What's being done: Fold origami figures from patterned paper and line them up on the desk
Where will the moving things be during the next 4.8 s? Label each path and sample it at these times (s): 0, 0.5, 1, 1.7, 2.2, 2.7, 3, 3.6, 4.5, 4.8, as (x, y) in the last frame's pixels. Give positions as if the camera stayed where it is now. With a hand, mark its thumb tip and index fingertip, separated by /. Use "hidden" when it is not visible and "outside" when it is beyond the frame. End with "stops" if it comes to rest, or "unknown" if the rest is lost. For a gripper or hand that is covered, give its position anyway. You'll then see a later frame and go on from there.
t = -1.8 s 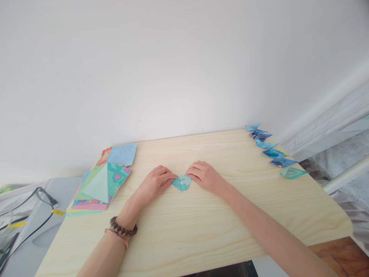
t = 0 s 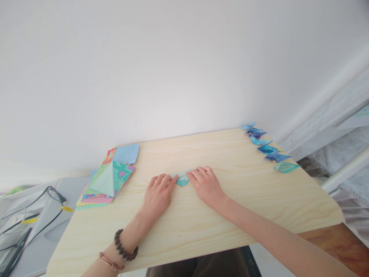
left hand: (166, 188)/(178, 177) (167, 188)/(180, 177) (166, 189)/(177, 177) (167, 187)/(179, 177) (165, 189)/(176, 178) (165, 189)/(179, 177) (165, 188)/(179, 176) (166, 186)/(178, 177) (165, 187)/(169, 181) (176, 175)/(176, 170)

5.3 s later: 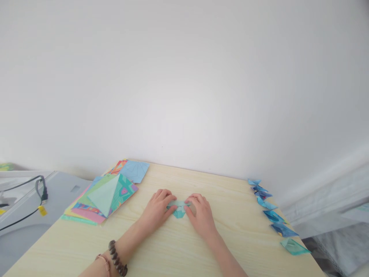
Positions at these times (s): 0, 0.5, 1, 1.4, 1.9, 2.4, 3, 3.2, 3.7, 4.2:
left hand: (175, 205)/(179, 199) (177, 209)/(177, 207) (175, 214)/(179, 208) (173, 207)/(174, 210) (171, 207)/(171, 209) (171, 206)/(169, 209) (171, 207)/(168, 211) (171, 208)/(168, 210) (171, 208)/(166, 212) (170, 209)/(166, 204)
right hand: (189, 207)/(186, 203) (191, 209)/(190, 210) (191, 208)/(186, 210) (188, 212)/(184, 212) (190, 209)/(184, 210) (192, 209)/(191, 212) (193, 206)/(194, 212) (193, 206)/(194, 212) stops

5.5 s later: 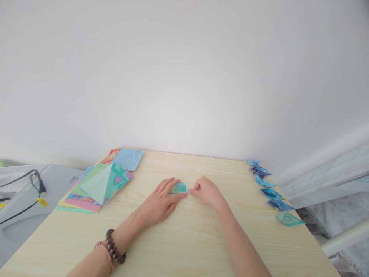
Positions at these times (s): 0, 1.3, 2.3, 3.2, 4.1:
left hand: (175, 202)/(188, 195) (167, 195)/(174, 181) (180, 189)/(180, 178) (181, 191)/(178, 200) (176, 186)/(181, 197)
right hand: (191, 191)/(196, 192) (191, 191)/(196, 192) (188, 184)/(186, 187) (195, 180)/(194, 189) (198, 177)/(197, 188)

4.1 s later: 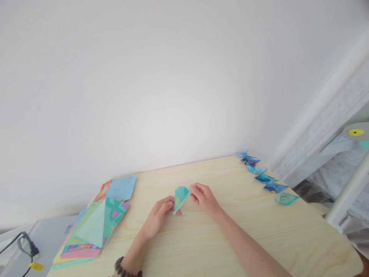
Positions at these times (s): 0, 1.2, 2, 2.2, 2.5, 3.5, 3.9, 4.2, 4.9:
teal patterned origami paper: (181, 196) (178, 204) (178, 204) (179, 205) (182, 202) (183, 196) (177, 196) (174, 198) (172, 206)
left hand: (173, 202)/(180, 211) (178, 211)/(178, 214) (177, 212)/(176, 215) (175, 213)/(176, 215) (175, 211)/(176, 213) (175, 203)/(177, 197) (175, 204)/(177, 196) (178, 204)/(176, 203) (177, 206)/(178, 201)
right hand: (192, 186)/(194, 197) (185, 211)/(188, 212) (185, 212)/(190, 212) (185, 212)/(190, 212) (188, 210)/(191, 210) (188, 203)/(190, 203) (187, 194)/(189, 186) (187, 196)/(190, 191) (185, 199)/(182, 196)

